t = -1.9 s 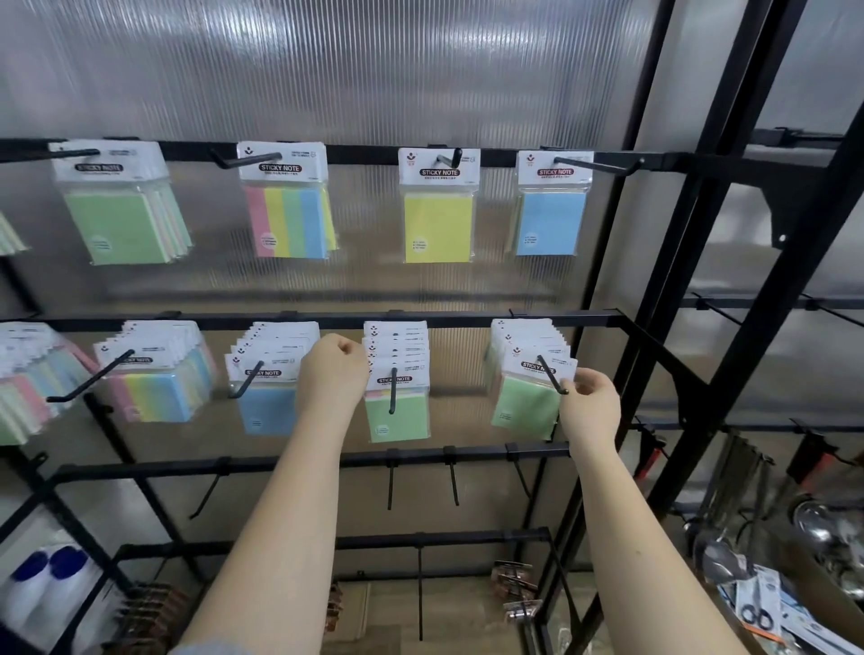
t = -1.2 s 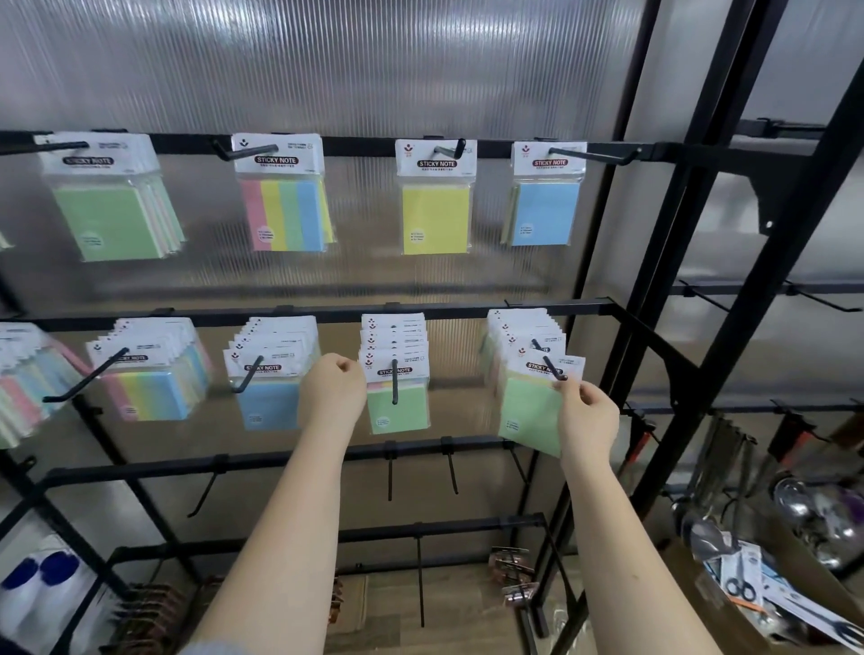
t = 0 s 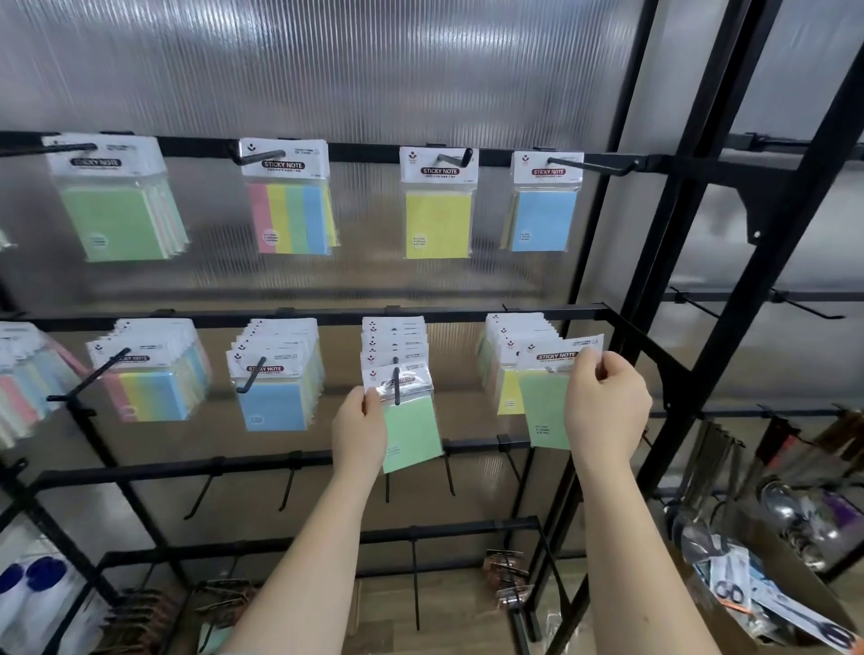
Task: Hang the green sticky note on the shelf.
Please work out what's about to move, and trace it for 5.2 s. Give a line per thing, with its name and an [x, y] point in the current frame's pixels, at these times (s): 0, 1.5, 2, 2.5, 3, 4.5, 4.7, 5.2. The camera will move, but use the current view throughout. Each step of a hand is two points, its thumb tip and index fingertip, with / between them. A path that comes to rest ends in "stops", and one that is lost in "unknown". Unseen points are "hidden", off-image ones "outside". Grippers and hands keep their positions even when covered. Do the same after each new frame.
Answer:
green sticky note pack: [553, 393] [146, 452] [51, 352] outside outside [54, 196] [54, 196] hidden
green sticky note pack: [408, 419] outside outside outside outside outside outside outside
left hand: [367, 388]/[381, 412] outside outside outside outside outside outside outside
right hand: [596, 354]/[595, 390] [160, 396]/[150, 446] [55, 290]/[60, 346] outside outside [148, 178]/[138, 182] [186, 248]/[190, 280] [223, 347]/[208, 377]

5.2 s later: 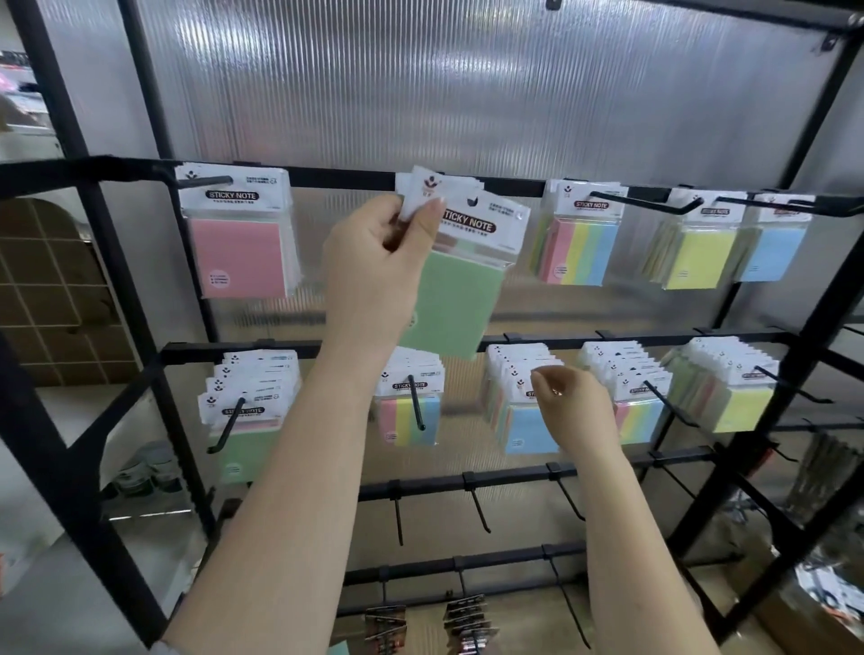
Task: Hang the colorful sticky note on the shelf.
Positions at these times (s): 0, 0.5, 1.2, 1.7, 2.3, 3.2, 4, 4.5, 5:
green sticky note pack: [456, 270] [466, 272] [444, 240] stops
multicolor striped sticky note pack: [409, 409] [409, 409] [409, 409] [409, 409] [409, 409] [406, 418] [419, 466] [430, 479] [425, 499]
green sticky note pack: [248, 439] [248, 439] [248, 439] [248, 439] [248, 439] [248, 439] [252, 441] [255, 462] [221, 503]
left hand: [438, 198]/[439, 225] [444, 198]/[439, 229] [440, 187]/[414, 198] [403, 228]/[395, 232] [288, 346]/[298, 352] [203, 392]/[209, 386] [211, 433]/[203, 414] [212, 434]/[213, 442] [163, 447]/[183, 455]
right hand: [543, 375]/[547, 405] [548, 378]/[540, 383] [538, 361]/[536, 349] [541, 354]/[533, 344] [459, 391]/[463, 373] [430, 404]/[423, 417] [454, 415]/[450, 443] [465, 417]/[465, 453] [476, 422]/[460, 469]

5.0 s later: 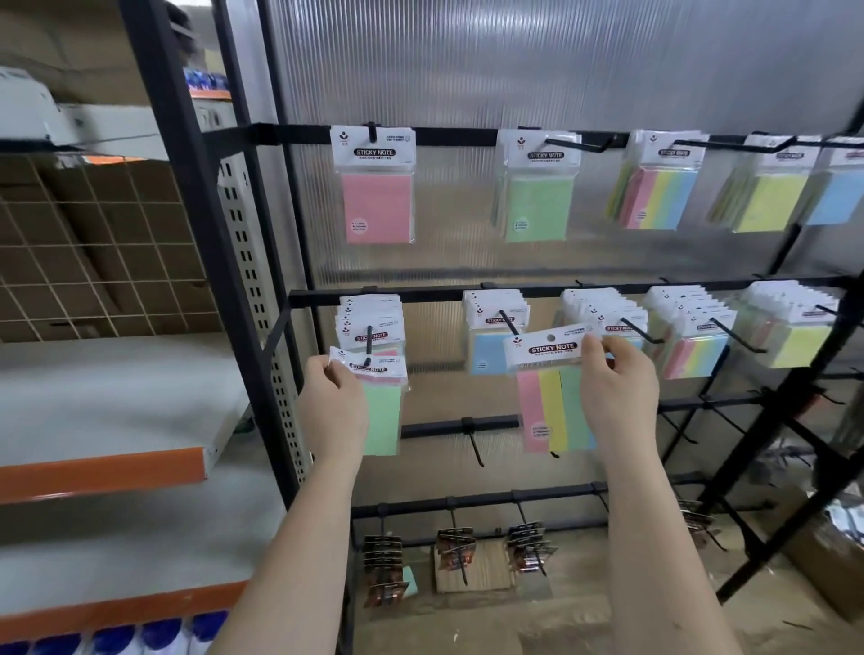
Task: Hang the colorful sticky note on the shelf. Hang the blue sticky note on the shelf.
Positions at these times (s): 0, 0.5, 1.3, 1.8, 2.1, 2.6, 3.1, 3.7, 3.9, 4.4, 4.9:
multicolor striped sticky note pack: [553, 392] [639, 396] [767, 367] [720, 332] [707, 329] [690, 310] [688, 287] [758, 226] [782, 200] [765, 201] [679, 190]
green sticky note pack: [375, 405] [436, 400] [617, 256] [617, 193] [602, 201] [564, 194] [550, 190] stops
left hand: [328, 362]/[340, 370] [379, 342]/[386, 353] [577, 193]/[577, 202] [589, 130]/[588, 139] [574, 140]/[571, 150] [547, 145]/[538, 159] [533, 148]/[520, 158] [529, 253]/[527, 250] [546, 281]/[539, 275] [556, 298]/[550, 290] [564, 290]/[555, 284]
right hand: [594, 331]/[585, 367] [661, 327]/[694, 373] [815, 307]/[839, 357] [763, 279]/[775, 324] [747, 275]/[757, 317] [735, 255]/[726, 295] [729, 238]/[740, 277] [793, 176]/[791, 199] [828, 141]/[824, 169] [797, 145]/[822, 177] [716, 141]/[701, 165]

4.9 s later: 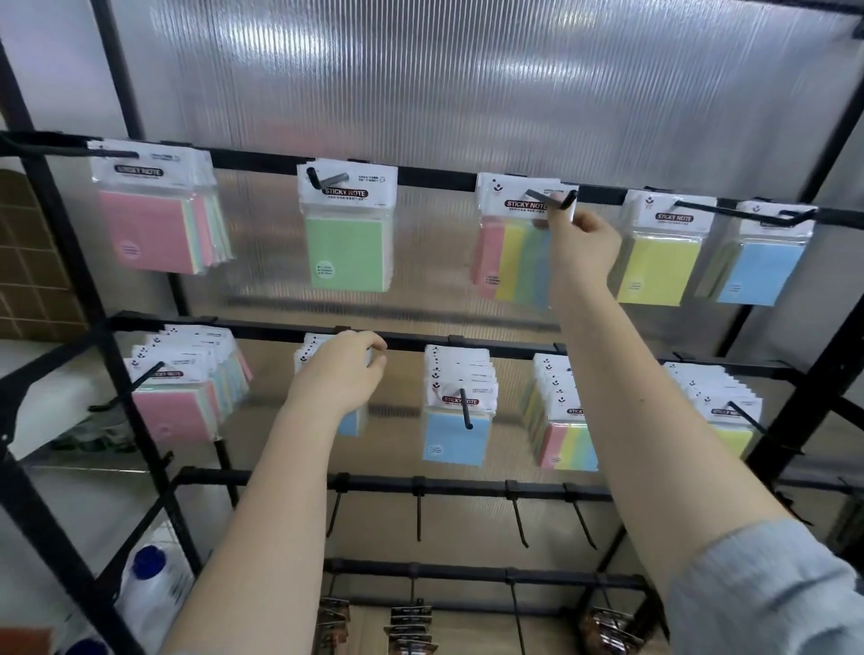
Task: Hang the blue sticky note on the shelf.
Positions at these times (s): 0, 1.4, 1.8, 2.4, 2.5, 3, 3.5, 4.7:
blue sticky note pack: [458, 427] [458, 427] [451, 426] [462, 445] [462, 460] [491, 467] [488, 435] [464, 390]
blue sticky note pack: [350, 417] [350, 417] [350, 417] [350, 417] [350, 417] [330, 397] [339, 403] [262, 444]
left hand: [380, 347]/[385, 338] [305, 364]/[319, 359] [285, 377]/[300, 367] [290, 381]/[307, 377] [292, 381]/[308, 376] [298, 374]/[309, 370] [311, 372]/[316, 382] [232, 373]/[228, 416]
right hand: [556, 190]/[540, 217] [520, 409]/[504, 405] [488, 419]/[494, 407] [498, 413]/[484, 437] [499, 412]/[486, 438] [515, 398]/[517, 427] [517, 367]/[510, 397] [498, 330]/[492, 368]

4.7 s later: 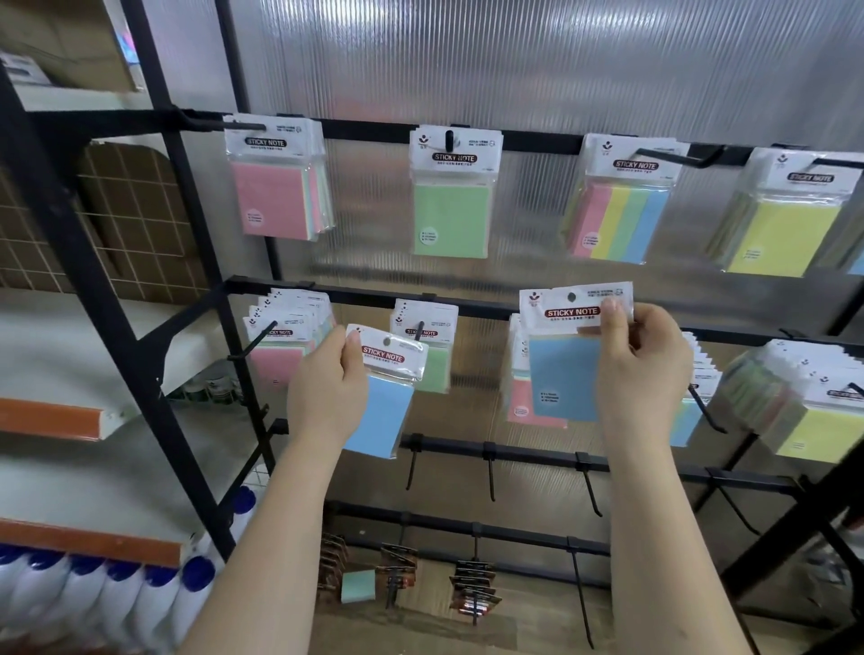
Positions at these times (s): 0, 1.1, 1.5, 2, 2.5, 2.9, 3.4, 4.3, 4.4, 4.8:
blue sticky note pack: [570, 355] [770, 392] outside outside outside outside outside outside stops
blue sticky note pack: [381, 396] [525, 348] [632, 357] [827, 398] [833, 373] [810, 359] [819, 329] outside outside outside
left hand: [350, 331]/[351, 369] [529, 274]/[508, 305] [637, 279]/[620, 313] [798, 312]/[805, 355] [804, 292]/[806, 332] [780, 281]/[785, 320] [794, 257]/[785, 297] [851, 261]/[836, 301] outside/[835, 289] outside
right hand: [614, 296]/[607, 333] outside/[831, 364] outside outside outside outside outside outside outside outside

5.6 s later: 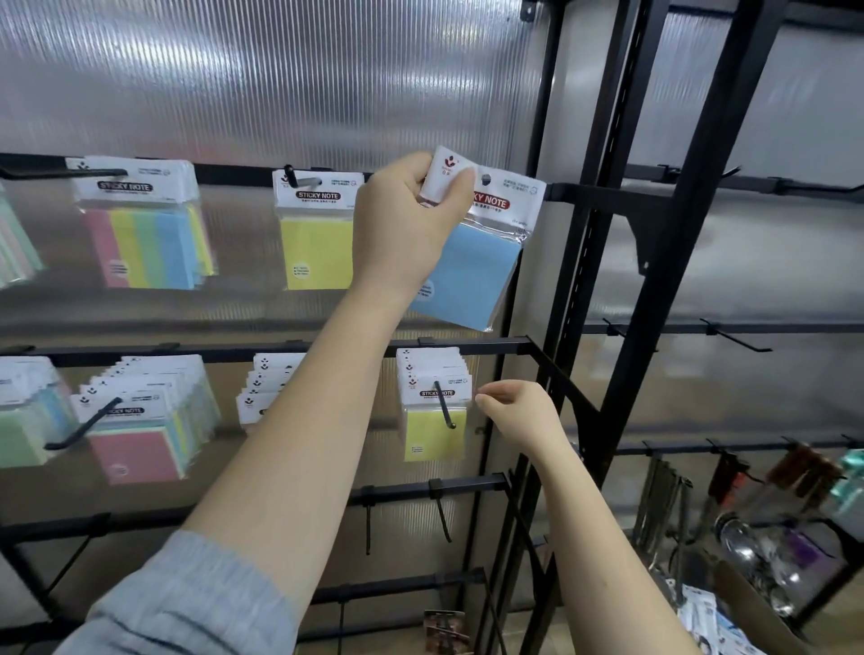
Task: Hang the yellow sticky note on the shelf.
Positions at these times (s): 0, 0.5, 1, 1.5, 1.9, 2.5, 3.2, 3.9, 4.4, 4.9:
blue sticky note pack: [473, 243] [460, 253] [448, 237] stops
yellow sticky note pack: [436, 424] [436, 424] [436, 424] [436, 424] [436, 424] [427, 440] [431, 464] [423, 435] [419, 432] [370, 447]
multicolor striped sticky note pack: [289, 444] [289, 444] [289, 444] [289, 444] [289, 444] [289, 444] [289, 444] [282, 444] [283, 449] [236, 507]
left hand: [462, 171]/[446, 210] [454, 188]/[444, 223] [443, 182]/[426, 180] [425, 193]/[409, 194] [393, 231]/[391, 251] [291, 327]/[303, 336] [219, 397]/[232, 405] [251, 433]/[251, 440] [250, 427]/[258, 444] [223, 436]/[215, 472]
right hand: [481, 395]/[473, 389] [470, 397]/[465, 393] [470, 397]/[470, 389] [469, 397]/[472, 388] [467, 403]/[469, 393] [458, 403]/[444, 428] [489, 420]/[459, 451] [490, 389]/[461, 433] [488, 384]/[458, 433] [449, 394]/[410, 453]

